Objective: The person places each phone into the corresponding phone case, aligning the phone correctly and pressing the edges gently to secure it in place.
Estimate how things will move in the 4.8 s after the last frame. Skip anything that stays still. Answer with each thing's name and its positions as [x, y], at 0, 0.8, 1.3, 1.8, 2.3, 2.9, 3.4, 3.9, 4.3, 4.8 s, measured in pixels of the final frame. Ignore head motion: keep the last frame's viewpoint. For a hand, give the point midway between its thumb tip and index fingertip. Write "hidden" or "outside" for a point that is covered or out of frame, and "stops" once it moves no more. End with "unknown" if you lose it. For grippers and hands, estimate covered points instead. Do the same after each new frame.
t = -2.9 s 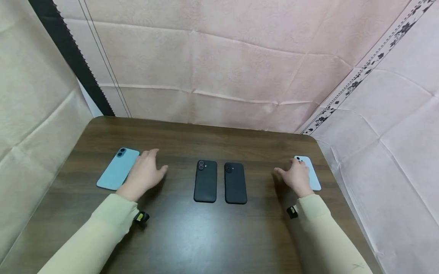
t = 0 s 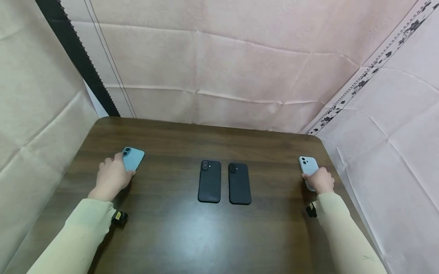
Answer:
teal blue phone: [125, 168] [125, 166] [126, 167] [126, 168] [133, 166] [146, 168] [156, 169] [166, 171] [174, 172] [183, 173]
pale blue phone case: [311, 174] [311, 172] [312, 171] [312, 172] [312, 171] [294, 166] [277, 161] [263, 162] [250, 163] [239, 162]
left hand: [125, 163] [122, 164] [124, 167] [121, 163] [126, 158] [140, 159] [151, 161] [159, 162] [165, 164] [173, 164]
right hand: [310, 175] [310, 174] [311, 173] [316, 171] [319, 171] [301, 163] [284, 158] [269, 159] [256, 159] [245, 158]

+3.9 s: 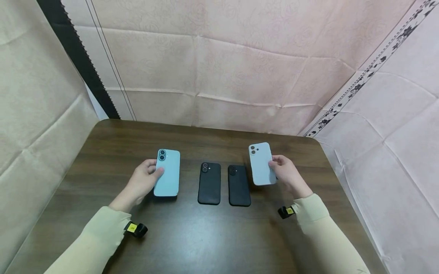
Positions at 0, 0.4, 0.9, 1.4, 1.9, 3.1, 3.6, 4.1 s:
teal blue phone: [167, 173] [174, 174] [183, 174] [191, 177] [196, 176] [202, 177] stops
pale blue phone case: [263, 164] [250, 164] [239, 164] [228, 166] [217, 172] [208, 176] stops
left hand: [160, 164] [165, 165] [173, 166] [181, 169] [185, 168] [192, 169] [191, 170] [195, 170]
right hand: [268, 160] [256, 160] [245, 160] [234, 162] [223, 167] [216, 175] stops

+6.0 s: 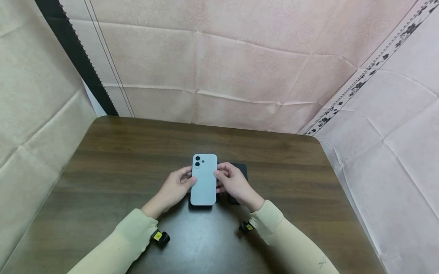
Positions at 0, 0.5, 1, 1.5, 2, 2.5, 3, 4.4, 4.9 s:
right hand: [213, 172] [212, 171] [216, 165] [217, 165] [217, 163] [217, 164] [218, 163] [216, 166] [211, 166]

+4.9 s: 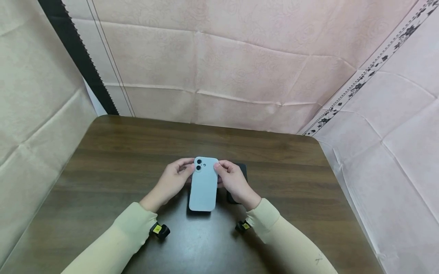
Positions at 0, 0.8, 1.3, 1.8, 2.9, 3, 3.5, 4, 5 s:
left hand: [194, 163] [195, 163] [195, 164] [195, 165] [195, 162] [195, 162] [195, 163] [198, 168] [200, 176]

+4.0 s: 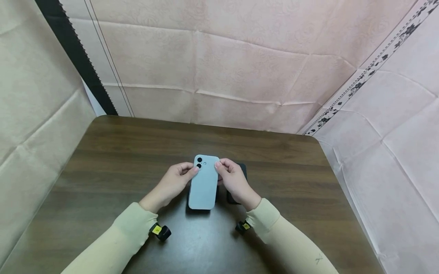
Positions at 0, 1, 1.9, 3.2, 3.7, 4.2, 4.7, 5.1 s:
teal blue phone: [204, 182] [208, 177] [205, 169] [204, 165] [206, 164] [207, 163] stops
pale blue phone case: [204, 182] [208, 177] [205, 169] [204, 165] [206, 164] [207, 163] stops
left hand: [198, 169] [200, 177] [198, 169] [197, 171] [197, 174] [199, 175] stops

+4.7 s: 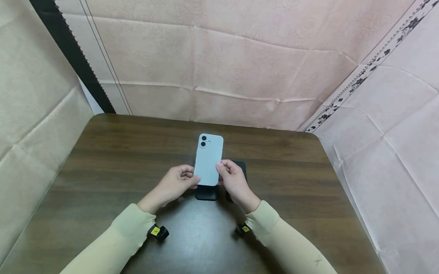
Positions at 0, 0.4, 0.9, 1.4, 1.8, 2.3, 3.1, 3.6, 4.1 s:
teal blue phone: [209, 160] [208, 160] [208, 160] [204, 162] [202, 163] [197, 158] [198, 161] [199, 173] [197, 171]
pale blue phone case: [209, 160] [208, 160] [208, 160] [204, 162] [202, 163] [197, 158] [198, 161] [199, 173] [197, 171]
left hand: [198, 176] [197, 176] [197, 177] [194, 165] [192, 165] [188, 162] [188, 164] [189, 175] [186, 172]
right hand: [214, 165] [214, 165] [214, 165] [212, 167] [209, 167] [203, 173] [205, 170] [208, 166] [205, 167]

